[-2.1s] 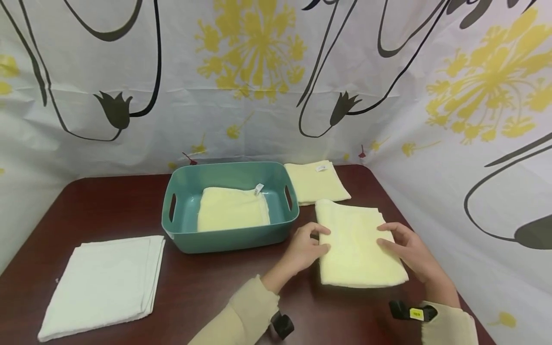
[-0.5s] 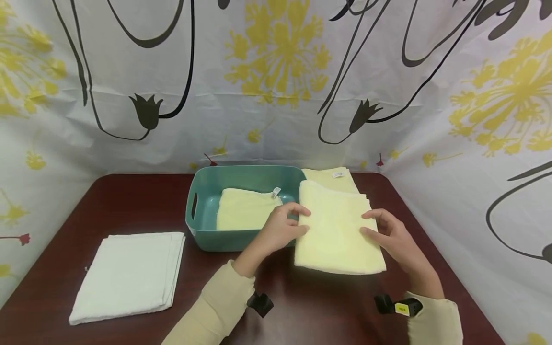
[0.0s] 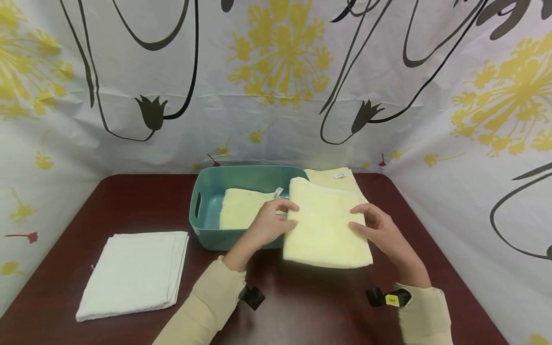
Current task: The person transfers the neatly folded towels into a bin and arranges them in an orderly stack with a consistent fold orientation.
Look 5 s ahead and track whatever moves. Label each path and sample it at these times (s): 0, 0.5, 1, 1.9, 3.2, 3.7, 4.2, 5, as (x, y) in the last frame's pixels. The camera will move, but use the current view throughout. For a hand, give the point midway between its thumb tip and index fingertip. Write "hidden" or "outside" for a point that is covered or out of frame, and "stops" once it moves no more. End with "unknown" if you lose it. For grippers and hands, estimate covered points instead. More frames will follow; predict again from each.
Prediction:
folded yellow towel: (326, 225) (314, 220) (307, 215) (289, 205) (268, 191) (263, 186) (259, 183) (255, 184)
left hand: (303, 216) (291, 212) (283, 208) (265, 199) (244, 183) (240, 177) (237, 174) (233, 175)
right hand: (355, 219) (344, 213) (337, 209) (318, 198) (298, 182) (292, 175) (288, 171) (284, 173)

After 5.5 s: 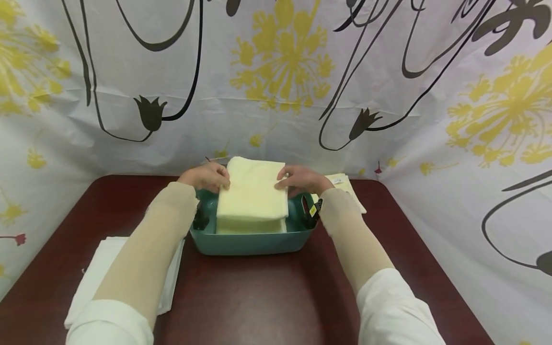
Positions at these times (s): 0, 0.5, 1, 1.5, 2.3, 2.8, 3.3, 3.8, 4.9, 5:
folded yellow towel: (254, 190) (254, 192) (252, 197) (251, 201) (250, 209) stops
left hand: (232, 186) (234, 192) (231, 197) (232, 202) (230, 215) (231, 217) (229, 218) (232, 215) (242, 186) (244, 185)
right hand: (281, 185) (280, 191) (277, 196) (275, 200) (274, 208) (274, 210) (275, 207) (280, 203) (285, 188) (284, 188)

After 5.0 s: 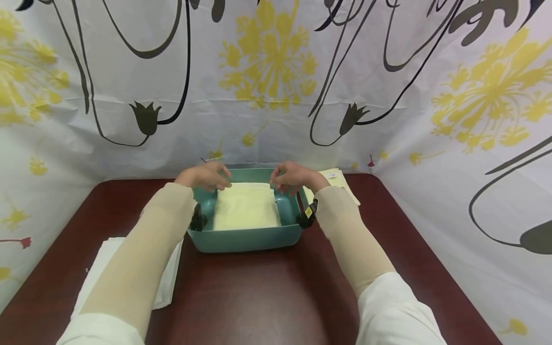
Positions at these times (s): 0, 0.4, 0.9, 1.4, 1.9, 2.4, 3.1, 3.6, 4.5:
left hand: (236, 182) (242, 181) (241, 187) (234, 200) (220, 208) (202, 218) (177, 230) (155, 237) (124, 258)
right hand: (275, 182) (266, 185) (267, 196) (264, 211) (249, 224) (232, 237) (208, 259) (194, 265) (182, 271)

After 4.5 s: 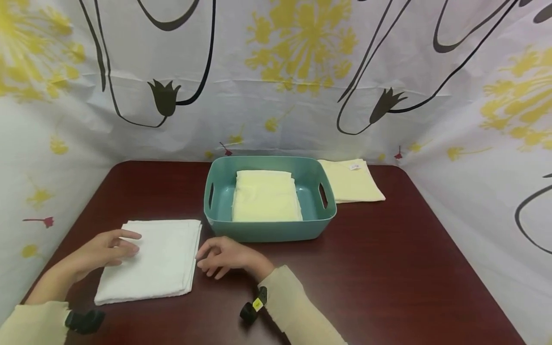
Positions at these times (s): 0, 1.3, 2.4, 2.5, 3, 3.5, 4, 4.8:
left hand: (143, 246) (125, 249) (129, 248) (130, 248) (136, 248) (135, 250) (129, 245) (118, 243)
right hand: (202, 263) (198, 255) (189, 254) (189, 253) (188, 249) (189, 247) (191, 241) (180, 246)

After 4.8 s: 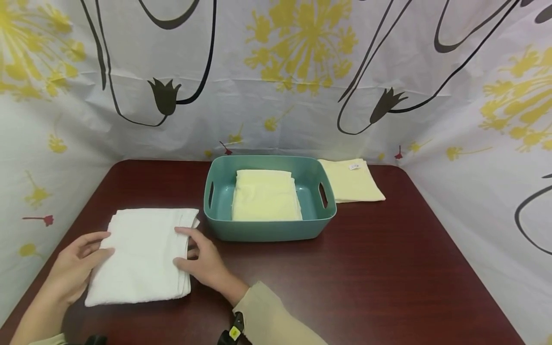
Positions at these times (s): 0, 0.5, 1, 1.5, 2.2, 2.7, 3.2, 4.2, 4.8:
folded white towel: (144, 254) (141, 250) (142, 245) (156, 233) (195, 215) (221, 208) (241, 203) (268, 192) (273, 183)
left hand: (118, 242) (113, 238) (109, 234) (122, 221) (165, 203) (195, 194) (215, 189) (244, 176) (250, 166)
right hand: (180, 245) (180, 241) (181, 236) (194, 222) (232, 206) (257, 200) (275, 197) (303, 187) (306, 177)

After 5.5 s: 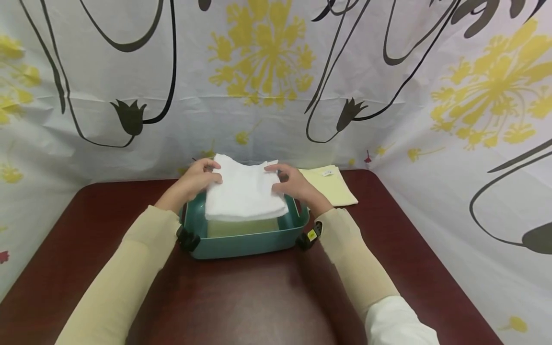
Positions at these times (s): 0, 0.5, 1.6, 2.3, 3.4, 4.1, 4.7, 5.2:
folded white towel: (246, 191) (247, 190) (243, 201) (244, 207) stops
left hand: (225, 174) (226, 177) (226, 193) (226, 202) (219, 204) (228, 193) (242, 183) (260, 177)
right hand: (274, 178) (273, 179) (269, 198) (269, 203) (271, 198) (276, 193) (285, 188) (296, 184)

